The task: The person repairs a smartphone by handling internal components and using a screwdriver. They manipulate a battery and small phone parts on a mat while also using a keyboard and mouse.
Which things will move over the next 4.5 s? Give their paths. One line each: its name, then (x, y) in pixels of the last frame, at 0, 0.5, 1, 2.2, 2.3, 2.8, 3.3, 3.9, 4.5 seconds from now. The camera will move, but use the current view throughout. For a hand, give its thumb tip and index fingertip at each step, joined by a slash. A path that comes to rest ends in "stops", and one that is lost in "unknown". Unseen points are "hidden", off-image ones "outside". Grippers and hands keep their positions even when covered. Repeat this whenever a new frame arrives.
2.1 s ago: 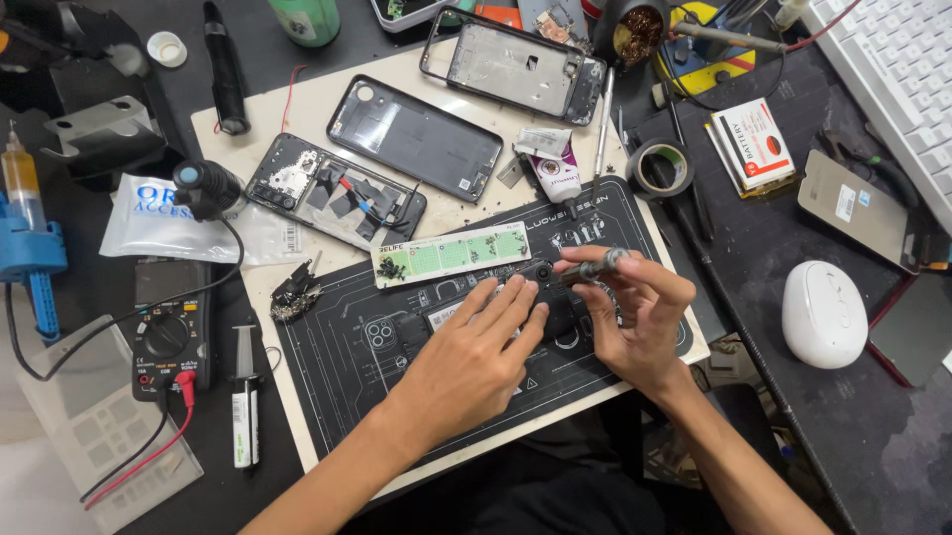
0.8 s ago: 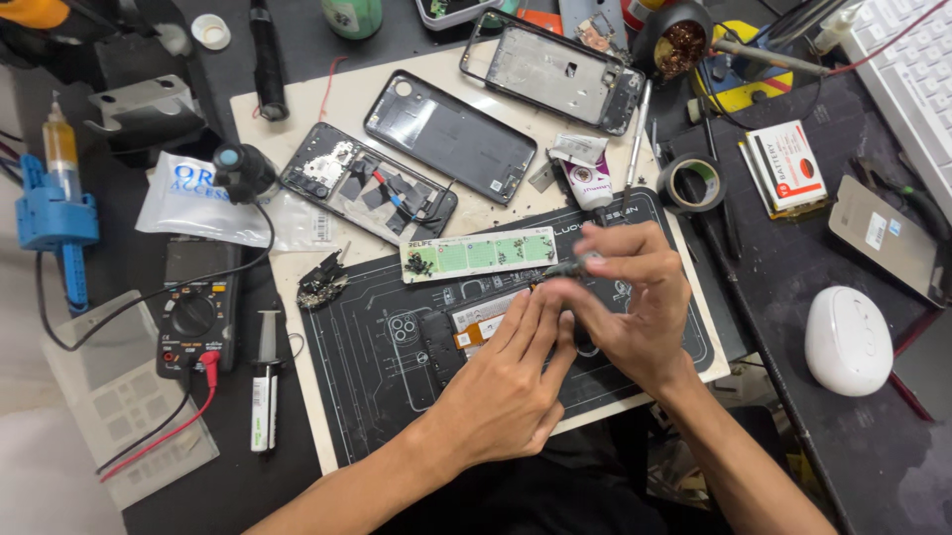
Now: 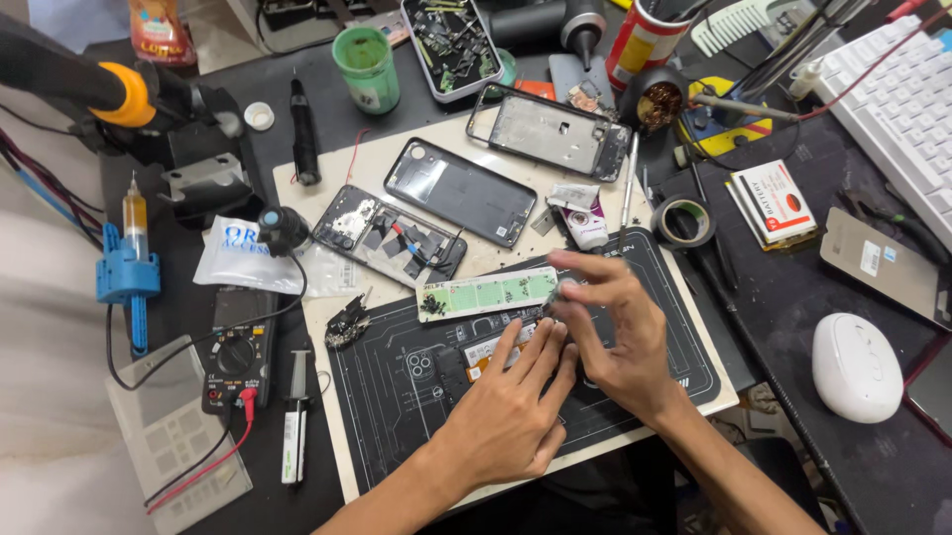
black precision screwdriver with silver cap: (559, 297) (569, 302) (569, 302) (639, 263) (639, 262) (641, 266) (643, 270) (702, 280) (692, 295)
left hand: (558, 426)/(566, 351) (558, 424)/(567, 351) (560, 418)/(570, 349) (530, 291)/(540, 282) (532, 295)/(545, 284) (541, 295)/(548, 288) (555, 302)/(552, 279) (584, 266)/(578, 288) (590, 274)/(583, 303)
right hand: (565, 308)/(574, 290) (567, 314)/(587, 296) (576, 311)/(585, 295) (631, 278)/(666, 250) (631, 280)/(666, 251) (633, 281)/(665, 252) (637, 286)/(672, 258) (709, 288)/(776, 283) (702, 303)/(771, 302)

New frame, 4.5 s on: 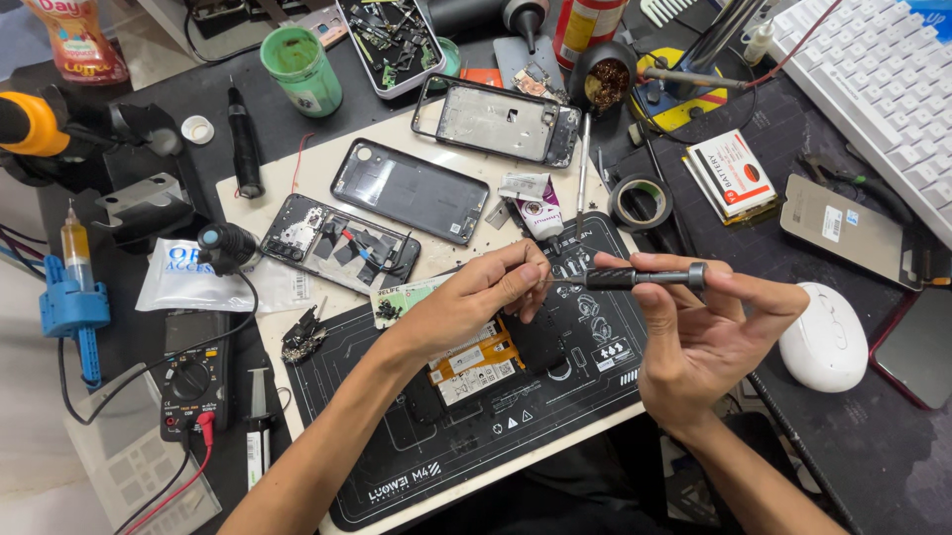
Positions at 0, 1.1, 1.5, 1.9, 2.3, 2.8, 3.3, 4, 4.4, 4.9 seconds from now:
black precision screwdriver with silver cap: (640, 278) (588, 335) (593, 337) (596, 344) (590, 330) (583, 337) (582, 353) (579, 333) (583, 326) (581, 323)
white wireless computer mouse: (824, 337) (824, 337) (824, 337) (824, 337) (824, 337) (824, 337) (824, 337) (824, 337) (807, 330) (799, 340)
left hand: (538, 265)/(537, 294) (553, 303)/(561, 308) (544, 335)/(565, 326) (559, 371)/(560, 335) (569, 371)/(554, 329) (575, 374)/(560, 328) (586, 380)/(570, 332) (586, 370)/(571, 338) stops
right hand: (650, 284)/(716, 279) (595, 350)/(606, 329) (587, 362)/(614, 337) (571, 355)/(612, 344) (586, 351)/(603, 340) (584, 355)/(597, 339) (565, 364)/(593, 354) (703, 312)/(752, 271) (758, 336)/(793, 296) (755, 345)/(797, 302)

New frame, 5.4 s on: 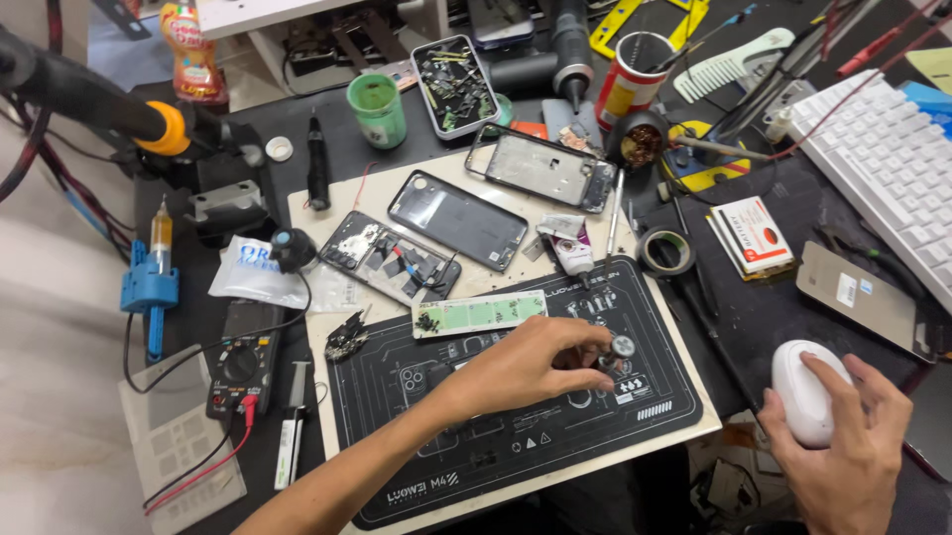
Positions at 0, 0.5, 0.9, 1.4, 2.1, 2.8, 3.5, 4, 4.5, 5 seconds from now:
black precision screwdriver with silver cap: (616, 351) (622, 354) (621, 356) (617, 353) (619, 359) (610, 366) (612, 372) (611, 373) (613, 368) (604, 373)
white wireless computer mouse: (811, 391) (792, 396) (793, 395) (818, 389) (829, 391) (837, 396) stops
left hand: (613, 390)/(613, 352) (614, 396)/(609, 364) (617, 395)/(610, 363) (620, 391)/(602, 364) (619, 395)/(593, 378) (613, 395)/(604, 385) (609, 394)/(609, 378) (611, 398)/(596, 378) (614, 395)/(613, 381) (609, 402)/(610, 387)
right hand: (767, 398)/(807, 366) (756, 404)/(787, 374) (757, 405)/(790, 363) (770, 399)/(807, 362) (782, 398)/(819, 360) (789, 399)/(827, 361) (793, 404)/(829, 367) (793, 402)/(830, 366) (796, 402)/(832, 365) (793, 401)/(836, 361)

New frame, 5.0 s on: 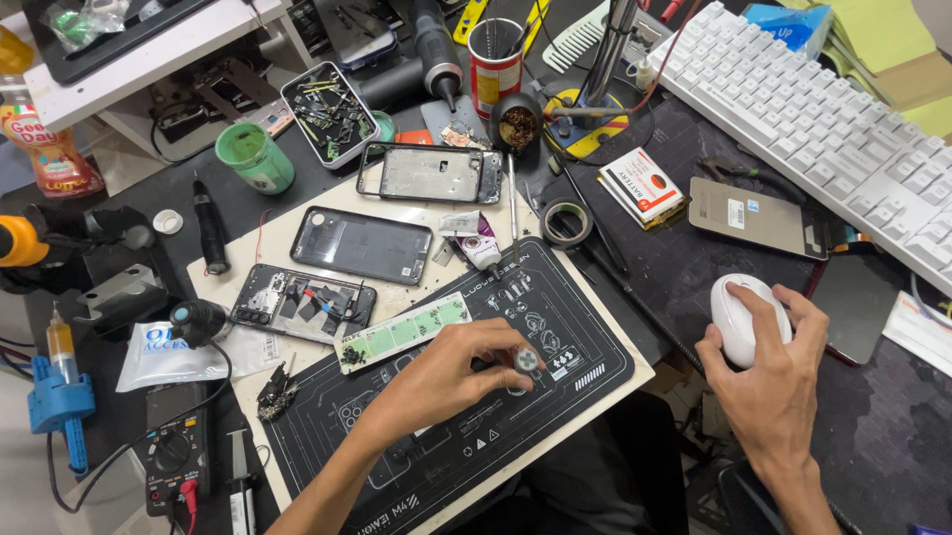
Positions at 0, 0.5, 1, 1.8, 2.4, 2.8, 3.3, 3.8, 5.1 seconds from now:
black precision screwdriver with silver cap: (522, 360) (517, 333) (680, 127) (706, 104) (704, 113) stops
white wireless computer mouse: (748, 320) (747, 315) (745, 292) stops
left hand: (531, 387)/(532, 371) (530, 365)/(541, 344) (694, 135)/(687, 130) (674, 100)/(724, 48) (669, 107)/(720, 36) (676, 101)/(726, 36) (676, 105)/(726, 39) (674, 109)/(724, 47) (679, 105)/(715, 65)
right hand: (706, 335)/(732, 288) (700, 321)/(742, 283) (745, 126)/(746, 111) (844, 124)/(786, 97) (812, 124)/(752, 107) (814, 114)/(781, 85) (795, 130)/(739, 122) (861, 104)/(805, 85) (814, 122)/(762, 98)

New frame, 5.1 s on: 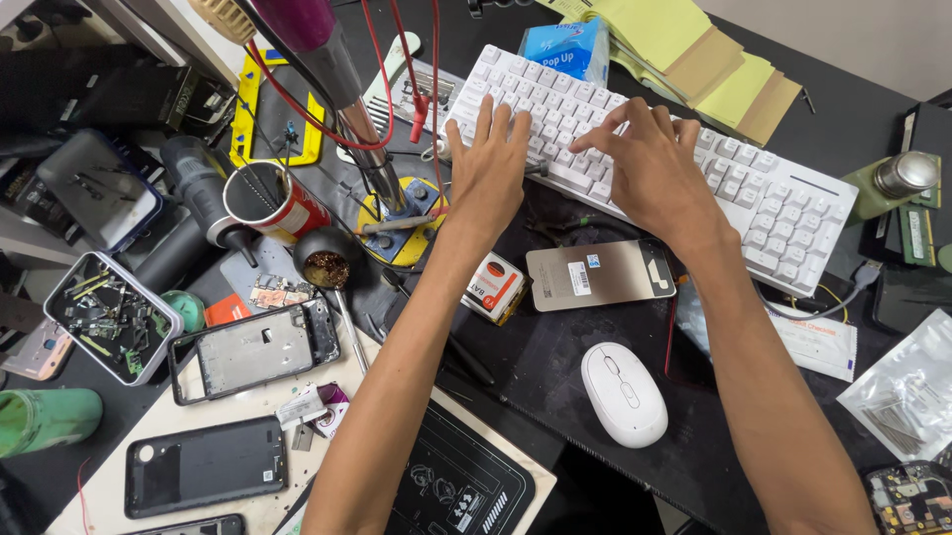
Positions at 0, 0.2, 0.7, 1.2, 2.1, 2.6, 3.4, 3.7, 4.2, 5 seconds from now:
left hand: (501, 163)/(519, 115) (504, 161)/(524, 106) (502, 167)/(525, 98) (504, 169)/(526, 99) (501, 171)/(524, 100) (503, 170)/(529, 104) (510, 163)/(534, 104) (510, 164)/(533, 106) (503, 170)/(525, 104) (511, 161)/(543, 94)
right hand: (631, 164)/(575, 152) (627, 167)/(570, 158) (632, 167)/(577, 149) (622, 171)/(563, 171) (691, 155)/(649, 158) (619, 169)/(565, 158) (589, 152)/(571, 132) (576, 167)/(583, 135) (655, 152)/(624, 122) (576, 180)/(588, 126)

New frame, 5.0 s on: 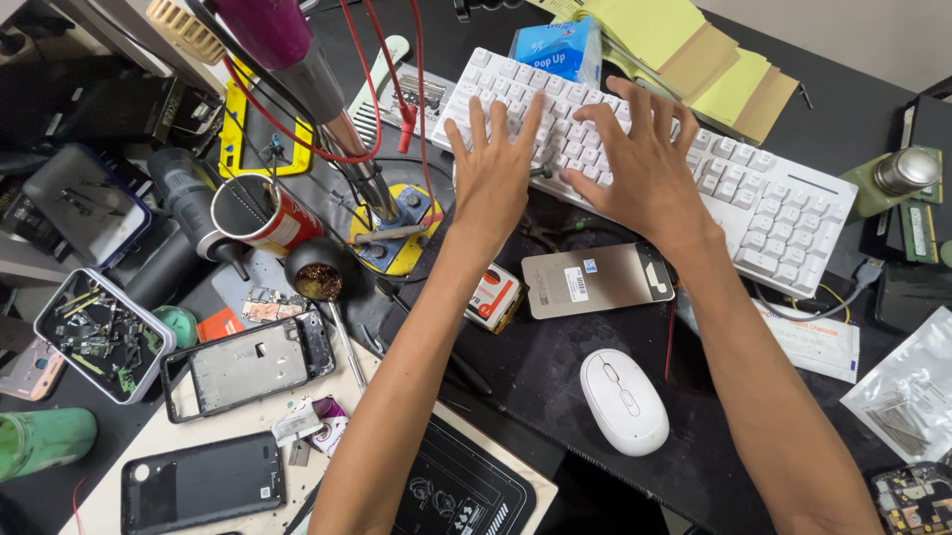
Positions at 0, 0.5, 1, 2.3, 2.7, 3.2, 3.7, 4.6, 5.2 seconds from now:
black precision screwdriver with silver cap: (535, 172) (532, 172) (534, 170) (524, 175) (528, 174) (536, 222) (545, 278) (358, 528) (374, 533)
left hand: (505, 162)/(534, 93) (499, 166)/(520, 102) (500, 165)/(523, 95) (490, 172)/(513, 101) (489, 178)/(515, 96) (510, 195)/(536, 118) (520, 276)/(517, 279) (362, 533)/(351, 505) outside
right hand: (570, 179)/(580, 124) (631, 161)/(584, 157) (621, 169)/(563, 157) (616, 165)/(563, 140) (673, 117)/(646, 111) (671, 128)/(657, 111) (600, 159)/(593, 145) outside (426, 532)/(417, 478)

